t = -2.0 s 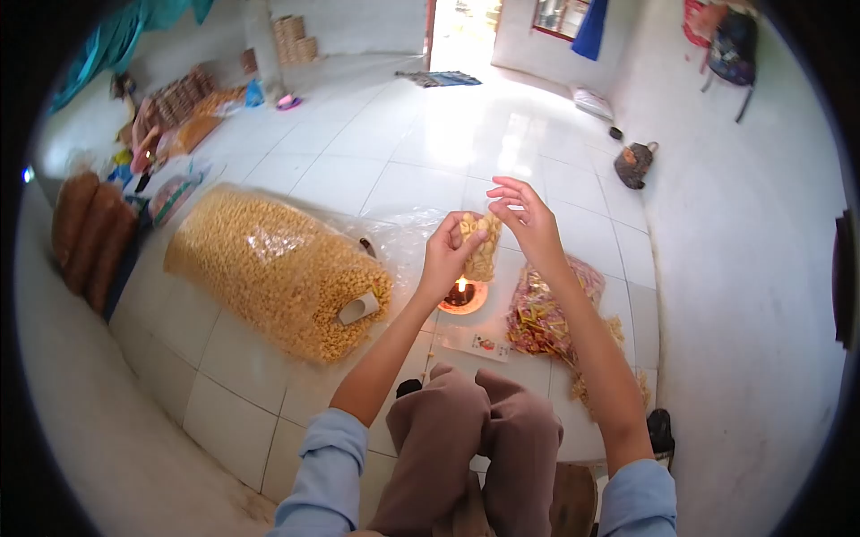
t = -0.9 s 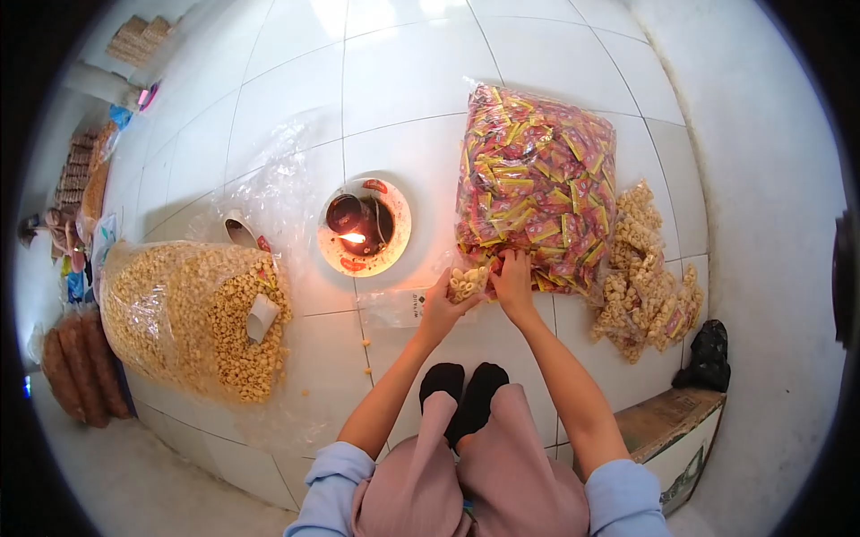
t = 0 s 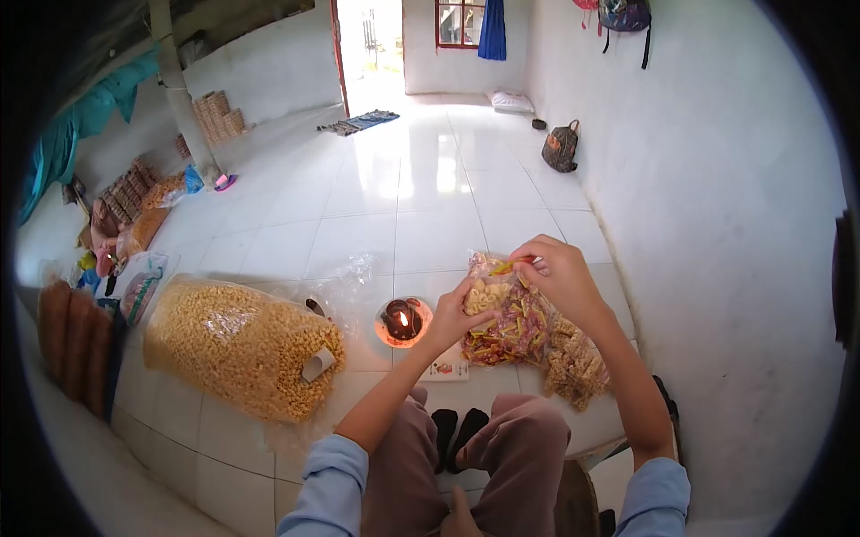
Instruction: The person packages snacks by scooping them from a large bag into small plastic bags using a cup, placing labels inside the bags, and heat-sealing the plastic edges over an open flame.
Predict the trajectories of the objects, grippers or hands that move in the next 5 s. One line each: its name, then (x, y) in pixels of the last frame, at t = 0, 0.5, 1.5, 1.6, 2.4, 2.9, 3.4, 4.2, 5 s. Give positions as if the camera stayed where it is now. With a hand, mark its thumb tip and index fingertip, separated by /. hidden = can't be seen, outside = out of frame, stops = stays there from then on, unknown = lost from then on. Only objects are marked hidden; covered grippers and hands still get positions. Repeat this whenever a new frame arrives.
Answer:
small clear plastic bag of snacks: (486, 291) (476, 313) (471, 314) (470, 314) (470, 322) (464, 319) (466, 314) stops
left hand: (497, 313)/(488, 285) (487, 334)/(474, 301) (489, 332)/(468, 289) (486, 332)/(466, 290) (467, 311)/(470, 299) (459, 297)/(466, 288) (459, 293)/(457, 280) (446, 281)/(451, 281) (448, 283)/(449, 280)
right hand: (522, 264)/(516, 257) (506, 269)/(511, 259) (475, 288)/(476, 291) (475, 290)/(474, 290) (473, 300)/(471, 290) (467, 287)/(466, 281) (470, 285)/(469, 284) (468, 280)/(474, 275) (470, 282)/(473, 275)

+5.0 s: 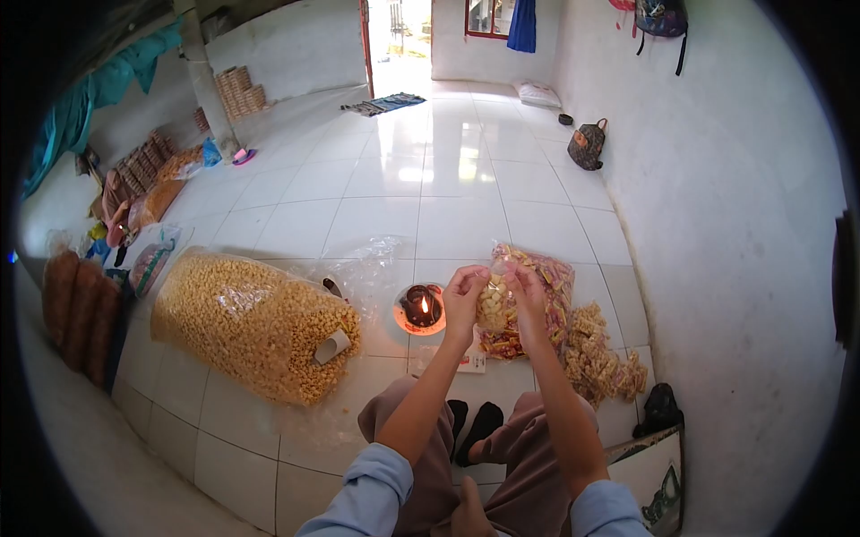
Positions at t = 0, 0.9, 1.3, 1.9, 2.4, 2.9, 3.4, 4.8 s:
right hand: (507, 274)/(509, 267) (513, 274)/(512, 272) (490, 300)/(501, 293) (515, 282)/(520, 281) (521, 285)/(522, 285) (525, 280)/(527, 279) (531, 285)/(530, 282) (516, 288)/(515, 281)

